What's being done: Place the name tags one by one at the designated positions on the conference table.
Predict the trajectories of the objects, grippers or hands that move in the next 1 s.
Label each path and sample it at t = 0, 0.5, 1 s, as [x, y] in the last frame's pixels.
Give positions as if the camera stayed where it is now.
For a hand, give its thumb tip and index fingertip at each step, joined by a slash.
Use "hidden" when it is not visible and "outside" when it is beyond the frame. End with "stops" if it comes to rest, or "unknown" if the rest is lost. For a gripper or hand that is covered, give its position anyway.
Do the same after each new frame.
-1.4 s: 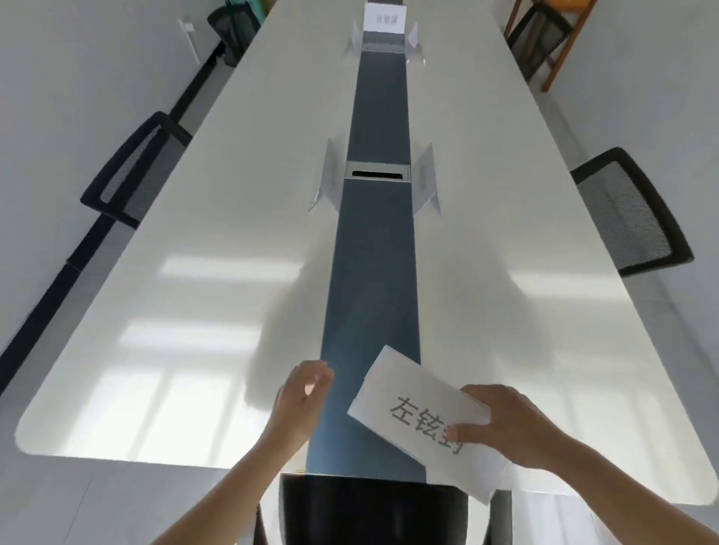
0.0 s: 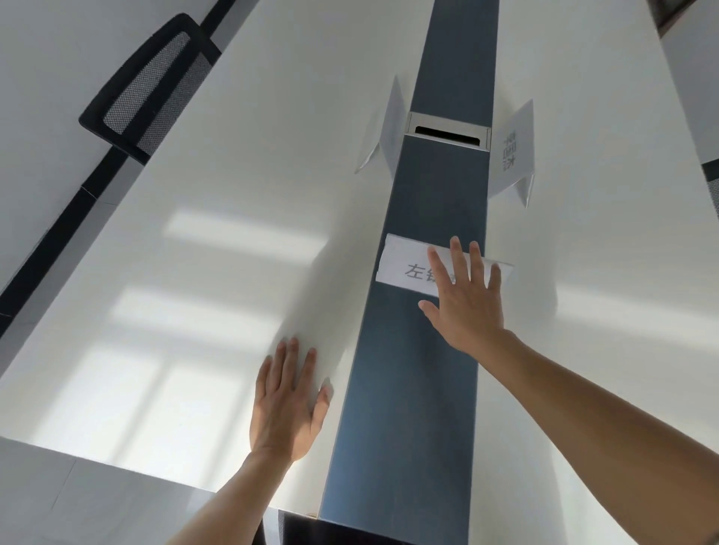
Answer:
white name tag with Chinese characters: [443, 270] [442, 247] [441, 247]
right hand: [419, 300]/[435, 247] [425, 280]/[437, 222] [425, 280]/[436, 220]

